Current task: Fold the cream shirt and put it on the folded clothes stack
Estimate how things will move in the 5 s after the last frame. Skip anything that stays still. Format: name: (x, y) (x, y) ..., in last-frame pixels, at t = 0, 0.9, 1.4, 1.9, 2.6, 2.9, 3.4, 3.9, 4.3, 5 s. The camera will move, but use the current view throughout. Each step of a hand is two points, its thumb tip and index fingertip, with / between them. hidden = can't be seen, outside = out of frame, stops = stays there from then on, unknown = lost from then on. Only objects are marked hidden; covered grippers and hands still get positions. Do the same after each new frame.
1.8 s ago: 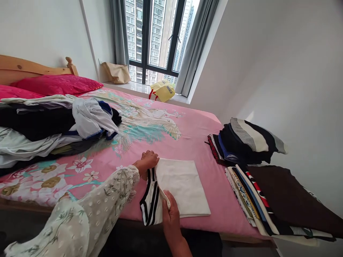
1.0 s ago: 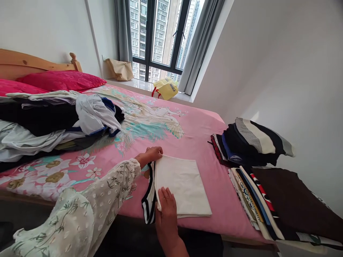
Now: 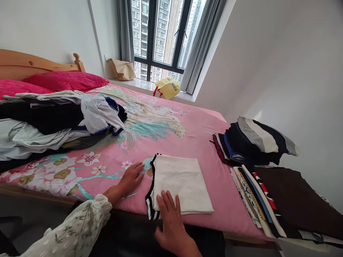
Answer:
cream T-shirt with black collar and shoulder stripes: (180, 184) (180, 183) (166, 192) (173, 190) (169, 196) (168, 221) (194, 148) (175, 173) (172, 180) (172, 180)
left hand: (143, 173)/(145, 166) (162, 155)/(159, 155) (168, 132)/(165, 131) (157, 165)/(155, 164) (146, 181)/(140, 184) (129, 236)/(132, 235) (166, 141)/(166, 140) (155, 188)/(153, 180) (145, 189)/(142, 187) (161, 189)/(152, 174)
right hand: (159, 222)/(159, 195) (166, 213)/(159, 195) (206, 199)/(198, 189) (213, 208)/(208, 204) (173, 230)/(168, 222) unknown

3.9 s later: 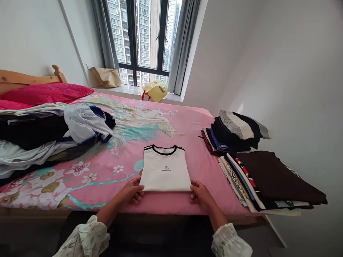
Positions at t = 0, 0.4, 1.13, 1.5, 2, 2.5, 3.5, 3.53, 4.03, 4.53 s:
cream T-shirt with black collar and shoulder stripes: (166, 171) (163, 178) stops
left hand: (146, 187)/(145, 181) (137, 190)/(135, 189) (153, 188)/(144, 175) (154, 178)/(154, 167) (155, 167)/(154, 160) (155, 160)/(147, 153) (152, 200)/(153, 184) (148, 202)/(148, 185) (156, 231)/(157, 229) (172, 206)/(177, 208)
right hand: (189, 187)/(189, 183) (194, 190)/(192, 185) (169, 185)/(176, 175) (164, 178)/(167, 168) (169, 170)/(173, 162) (172, 161)/(179, 156) (170, 196)/(174, 182) (175, 198)/(179, 184) (191, 198)/(193, 200) (186, 199)/(188, 203)

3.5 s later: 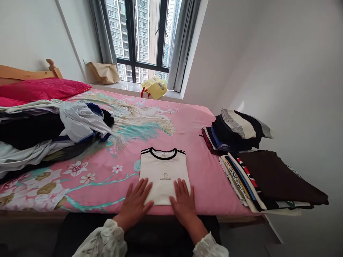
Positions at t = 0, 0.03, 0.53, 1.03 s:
left hand: (152, 200)/(153, 183) (148, 201)/(148, 185) (157, 232)/(158, 229) (173, 207)/(178, 208)
right hand: (171, 195)/(175, 181) (175, 197)/(180, 183) (192, 197)/(193, 199) (188, 199)/(189, 203)

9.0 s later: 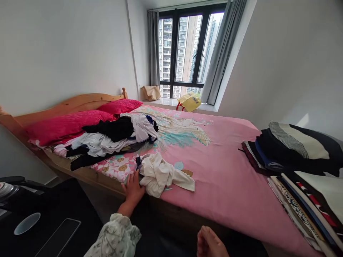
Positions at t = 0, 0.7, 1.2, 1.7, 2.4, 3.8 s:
cream shirt with lilac and green sleeves: (161, 173) (183, 202) (184, 183) (203, 173) (206, 194) (220, 144)
left hand: (143, 186)/(141, 172) (164, 220)/(173, 215) (154, 165)/(160, 159) (159, 155)/(162, 150) (181, 204)/(184, 213) (161, 111)/(169, 111)
right hand: (201, 228)/(200, 242) (210, 210)/(205, 209) (230, 195)/(228, 194) (281, 186)/(284, 184) (193, 211)/(189, 201) (326, 186)/(319, 183)

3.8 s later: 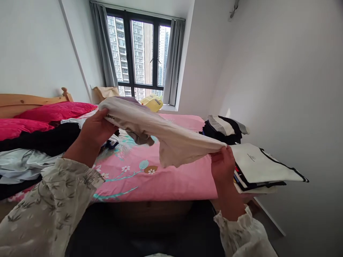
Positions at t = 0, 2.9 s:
cream shirt with lilac and green sleeves: (163, 136) (159, 179)
left hand: (108, 113)/(118, 113) (133, 186)/(142, 183)
right hand: (219, 149)/(218, 149) (208, 145)/(203, 142)

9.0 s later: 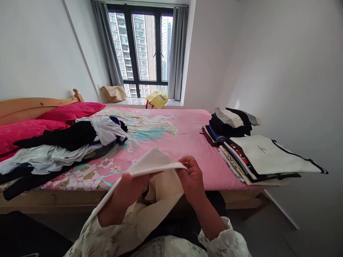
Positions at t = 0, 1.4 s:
right hand: (176, 167)/(179, 165) (234, 200)/(227, 193)

